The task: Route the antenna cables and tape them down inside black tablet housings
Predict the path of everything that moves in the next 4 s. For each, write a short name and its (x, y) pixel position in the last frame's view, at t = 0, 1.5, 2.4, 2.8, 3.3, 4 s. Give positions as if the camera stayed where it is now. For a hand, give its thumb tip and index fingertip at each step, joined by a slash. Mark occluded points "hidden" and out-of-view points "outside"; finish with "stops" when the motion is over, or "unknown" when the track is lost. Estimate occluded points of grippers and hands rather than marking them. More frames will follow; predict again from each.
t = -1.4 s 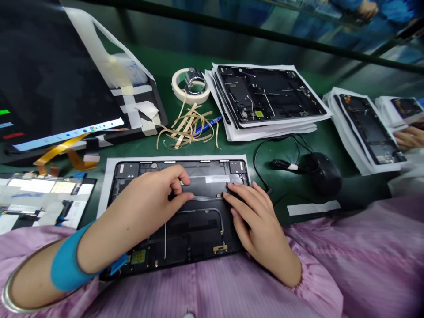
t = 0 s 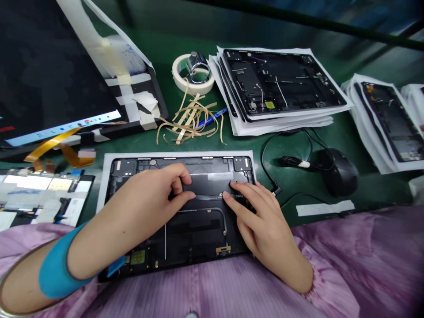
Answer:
gray flat ribbon cable: (207, 197) (200, 196) (192, 195) (187, 195) stops
left hand: (191, 193)/(186, 185) (180, 194)/(176, 201) (171, 190)/(176, 179) (152, 190)/(165, 181) (150, 188)/(157, 181) (152, 191)/(157, 185)
right hand: (242, 212)/(224, 196) (240, 218)/(220, 198) (201, 222)/(197, 196) (192, 223)/(189, 196) (175, 220)/(172, 194) (166, 224)/(166, 191)

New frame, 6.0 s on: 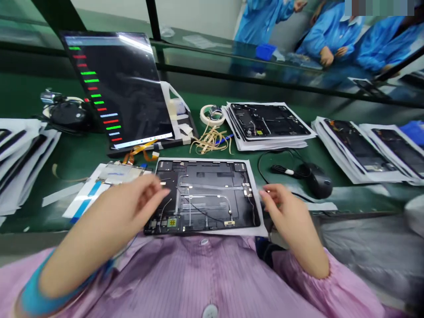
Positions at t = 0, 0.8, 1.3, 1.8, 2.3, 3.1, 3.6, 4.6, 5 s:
thin black adhesive flex strip: (209, 196) (198, 200) (199, 194) (214, 188) (251, 203) (238, 215) (235, 212) (278, 262) (244, 213)
tan adhesive backing strip: hidden hidden hidden (214, 189) (251, 202) (235, 207) (235, 206) (226, 125) (230, 128)
left hand: (170, 193)/(161, 198) (193, 211)/(193, 203) (185, 196)/(180, 202) (205, 188)/(209, 182) (250, 209)/(253, 219) (240, 228)/(241, 219) (233, 222)/(236, 228) (219, 124)/(216, 133) (239, 208)/(248, 201)
right hand: (261, 191)/(261, 189) (205, 194)/(199, 191) (211, 197)/(206, 194) (227, 192)/(228, 194) (261, 208)/(258, 206) (244, 224)/(240, 223) (241, 226)/(236, 226) (294, 268)/(298, 276) (278, 222)/(266, 226)

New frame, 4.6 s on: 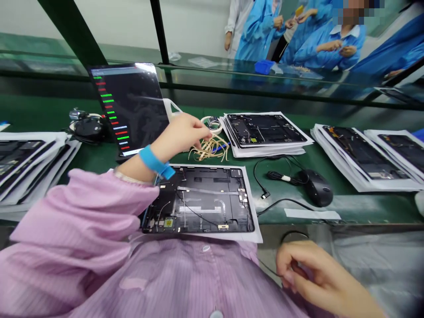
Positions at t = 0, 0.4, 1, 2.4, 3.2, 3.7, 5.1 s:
thin black adhesive flex strip: (270, 269) (233, 215) (234, 188) (206, 204) (207, 209) (208, 208) (203, 205)
tan adhesive backing strip: (217, 133) (221, 135) (227, 138) stops
left hand: (209, 133)/(208, 140) (226, 208)/(236, 203) (226, 196)/(223, 192) (214, 252)/(226, 244) (218, 233)/(225, 226) (218, 233)/(226, 225) (217, 237)/(223, 225)
right hand: (283, 273)/(286, 281) (258, 220)/(249, 225) (241, 203)/(236, 200) (227, 207)/(226, 206) (226, 212)/(226, 210) stops

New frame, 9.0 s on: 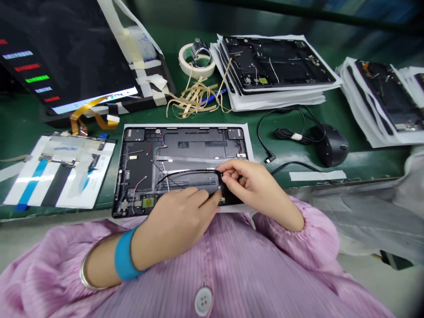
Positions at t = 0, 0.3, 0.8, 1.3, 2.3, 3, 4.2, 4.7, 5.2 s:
thin black adhesive flex strip: (194, 170) (195, 176) (196, 176) (195, 181) (197, 187) (195, 185) (196, 179) (196, 177) (205, 173)
left hand: (214, 209)/(220, 195) (213, 211)/(220, 195) (216, 209)/(221, 198) (210, 210)/(220, 198) (207, 207)/(221, 194) (211, 209)/(220, 193) (217, 208)/(221, 190) (213, 209)/(220, 193) (200, 173)/(199, 175)

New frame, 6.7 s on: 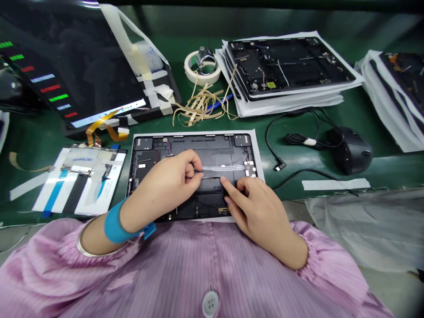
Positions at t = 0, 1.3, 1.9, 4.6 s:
thin black adhesive flex strip: (207, 178) (197, 178) (189, 178) hidden
left hand: (200, 175)/(198, 172) (183, 177)/(182, 174) (166, 177)/(168, 173) unknown
right hand: (229, 198)/(221, 179) (223, 196)/(209, 178) (211, 193)/(195, 177) (276, 99)/(268, 94)

